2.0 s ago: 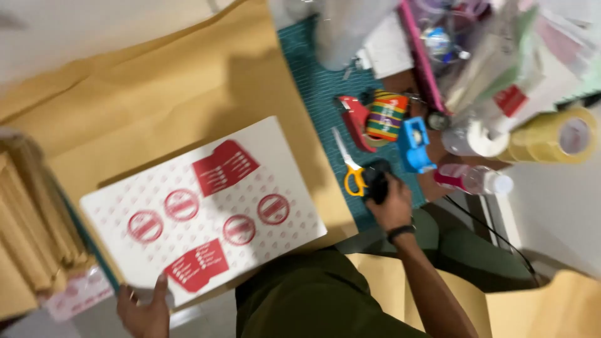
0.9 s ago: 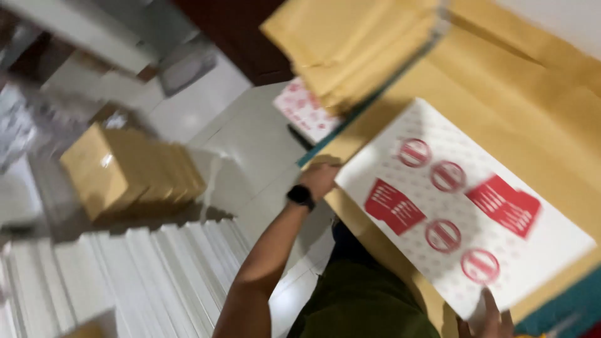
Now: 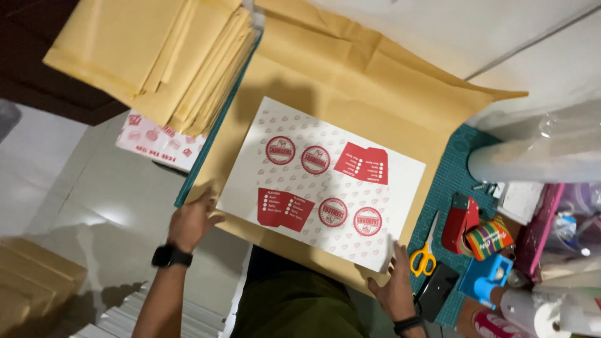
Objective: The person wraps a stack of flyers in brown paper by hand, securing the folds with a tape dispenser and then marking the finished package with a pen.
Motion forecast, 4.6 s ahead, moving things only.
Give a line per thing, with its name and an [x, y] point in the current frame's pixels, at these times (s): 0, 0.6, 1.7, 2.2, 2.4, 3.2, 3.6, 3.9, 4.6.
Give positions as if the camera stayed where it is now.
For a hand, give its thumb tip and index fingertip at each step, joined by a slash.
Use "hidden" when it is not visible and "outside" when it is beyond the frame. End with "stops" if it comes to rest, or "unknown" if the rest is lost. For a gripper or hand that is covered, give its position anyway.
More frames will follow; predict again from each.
brown wrapping paper sheet: [333, 117] [337, 127] [289, 253] [313, 203] [322, 185] [322, 175] [324, 170] [315, 173] [314, 180]
stack of red and white flyers: [324, 185] [327, 180] [327, 180] [327, 180] [327, 180] [327, 180] [351, 134] [349, 138] [343, 138]
left hand: [222, 218]/[213, 190] [201, 219]/[179, 199] [121, 285]/[116, 272] [131, 155]/[151, 156] [171, 124]/[177, 128] [217, 115]/[220, 113] [277, 110]/[275, 96] [338, 132]/[349, 121] [335, 137]/[340, 130]
right hand: [370, 281]/[395, 246] [384, 305]/[394, 308] outside [480, 327]/[471, 314] [469, 261]/[458, 250] [336, 176]/[348, 158] [321, 173]/[333, 160] [317, 172]/[337, 149] [327, 163]/[339, 154]

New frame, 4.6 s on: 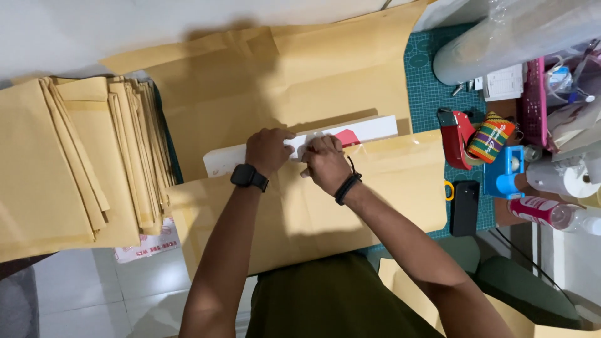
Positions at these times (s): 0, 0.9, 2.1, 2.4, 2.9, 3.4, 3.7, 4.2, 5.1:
brown wrapping paper sheet: [300, 183] [295, 186] [315, 189] [315, 196] [310, 204] [302, 206] [313, 206] [310, 207] [312, 196]
left hand: [292, 147]/[293, 135] [290, 145]/[290, 133] [240, 222]/[251, 203] [205, 229]/[222, 213] [147, 257]/[170, 231] [188, 247]/[185, 247] [178, 248]/[173, 258] [155, 238]/[153, 248] [187, 243]/[161, 231]
right hand: [302, 175]/[306, 160] [301, 163]/[303, 152] [363, 243]/[353, 229] [350, 242]/[342, 234] [345, 257]/[338, 243] [442, 174]/[454, 167] [458, 164]/[465, 172] [463, 175]/[476, 167] [456, 191]/[476, 196]

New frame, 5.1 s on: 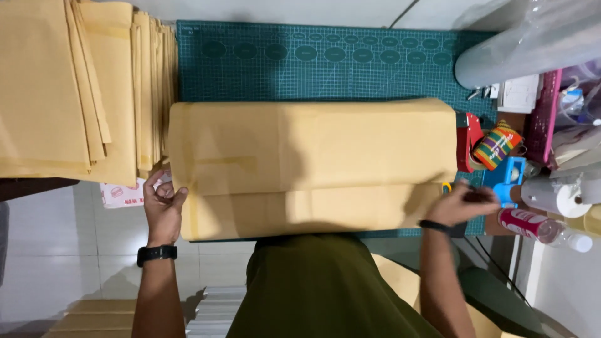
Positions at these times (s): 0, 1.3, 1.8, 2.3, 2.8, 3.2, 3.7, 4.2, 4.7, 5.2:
brown wrapping paper sheet: [315, 169] [306, 167] [307, 166] [315, 165] [314, 169] [314, 166] [312, 162] [313, 166] [315, 171] [302, 170]
left hand: [182, 191]/[159, 173] [316, 179]/[322, 191] [315, 178]/[321, 190] [266, 183]/[268, 191] [303, 225]/[304, 213] [309, 205]/[313, 189] [309, 203]/[309, 191] [303, 208]/[309, 198] [314, 195]/[318, 186] [312, 196]/[318, 189]
right hand: [459, 183]/[477, 189] [346, 181]/[352, 189] [466, 196]/[463, 197] [328, 177]/[326, 190] [333, 176]/[335, 187] [333, 179]/[334, 191] [333, 181]/[333, 195] [331, 182]/[332, 197] [332, 183]/[330, 196] [450, 183]/[436, 185]

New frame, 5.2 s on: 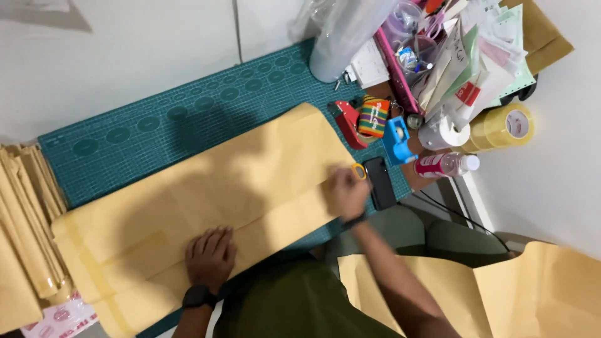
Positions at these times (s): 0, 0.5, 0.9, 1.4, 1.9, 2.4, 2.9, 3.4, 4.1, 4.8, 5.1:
brown wrapping paper sheet: [207, 221] [212, 203] [212, 203] [208, 205] [202, 224] [207, 224] [202, 224] [196, 230] [203, 227] [205, 222] [208, 221]
red packing tape dispenser: [348, 124] [348, 124] [347, 115] [378, 117] [313, 166] [208, 165] [209, 189] [247, 225] [224, 170] [189, 134] [214, 166]
colorful striped pouch: [373, 117] [379, 102] [387, 98] stops
left hand: [229, 240]/[231, 230] [226, 241]/[230, 226] [226, 241]/[229, 227] [224, 245]/[228, 228] [222, 247]/[225, 232] [222, 248]/[225, 234] [219, 247]/[219, 242] [217, 247]/[214, 244] [221, 249]/[223, 235] stops
right hand: [341, 169]/[333, 176] [378, 114]/[384, 104] [360, 117]/[364, 113] [387, 131]/[400, 120] [332, 183]/[340, 166] [180, 161]/[191, 147] [187, 194]/[202, 178] [241, 227]/[245, 201] [210, 168]/[214, 146] [154, 135]/[177, 136] [178, 160]/[194, 152]

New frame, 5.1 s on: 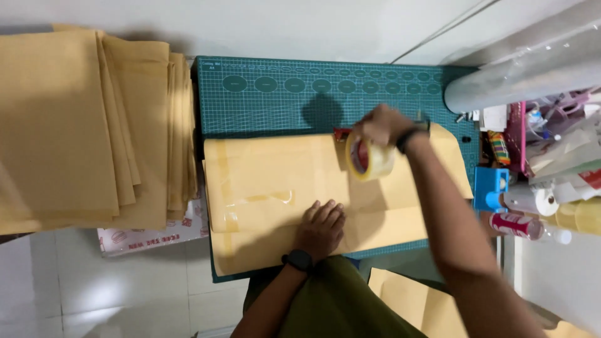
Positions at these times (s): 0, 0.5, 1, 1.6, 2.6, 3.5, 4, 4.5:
brown wrapping paper sheet: [333, 197] [328, 195] [325, 191] [323, 184] [324, 184] [327, 191] stops
red packing tape dispenser: [364, 151] [365, 217] [373, 251] [376, 254] [368, 277] [375, 295] [388, 304] [382, 300]
left hand: [342, 226]/[344, 215] [340, 224]/[342, 216] [342, 237]/[346, 232] [342, 233]/[345, 214] [343, 231]/[344, 216] [362, 249]/[378, 232] [381, 264]/[379, 247] [375, 258]/[375, 261]
right hand: [349, 135]/[355, 132] [362, 217]/[365, 201] [365, 262]/[371, 242] [369, 279]/[376, 252] [363, 304]/[369, 275] [372, 291]/[369, 274] [385, 330]/[395, 302] [382, 326]/[391, 299]

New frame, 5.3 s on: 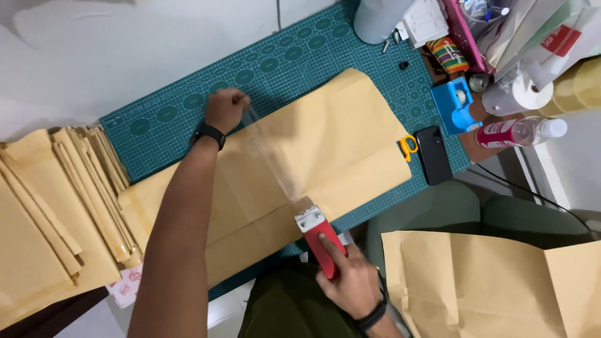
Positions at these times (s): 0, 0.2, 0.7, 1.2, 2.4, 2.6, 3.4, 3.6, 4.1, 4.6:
brown wrapping paper sheet: [272, 183] [272, 180] [267, 175] [266, 179] [253, 192] [257, 188] [257, 191] [250, 195] [256, 188] [277, 184]
red packing tape dispenser: [321, 242] [320, 236] [316, 228] [332, 253] [315, 227] [291, 190] [323, 209] [357, 243] [452, 128] [411, 84]
left hand: [246, 97]/[241, 110] [259, 116]/[249, 109] [303, 144]/[295, 115] [308, 159]/[306, 138] [242, 217]/[233, 196] [233, 230]/[224, 209] [232, 230]/[224, 208] [228, 229]/[221, 209] [308, 169]/[295, 146] [251, 207]/[236, 191]
right hand: [324, 271]/[323, 236] [321, 264]/[322, 229] [312, 257]/[317, 220] [328, 282]/[333, 251] [319, 255]/[319, 224] [295, 213]/[292, 185] [320, 225]/[325, 206] [356, 262]/[368, 239] [432, 148]/[461, 123] [398, 105]/[398, 86]

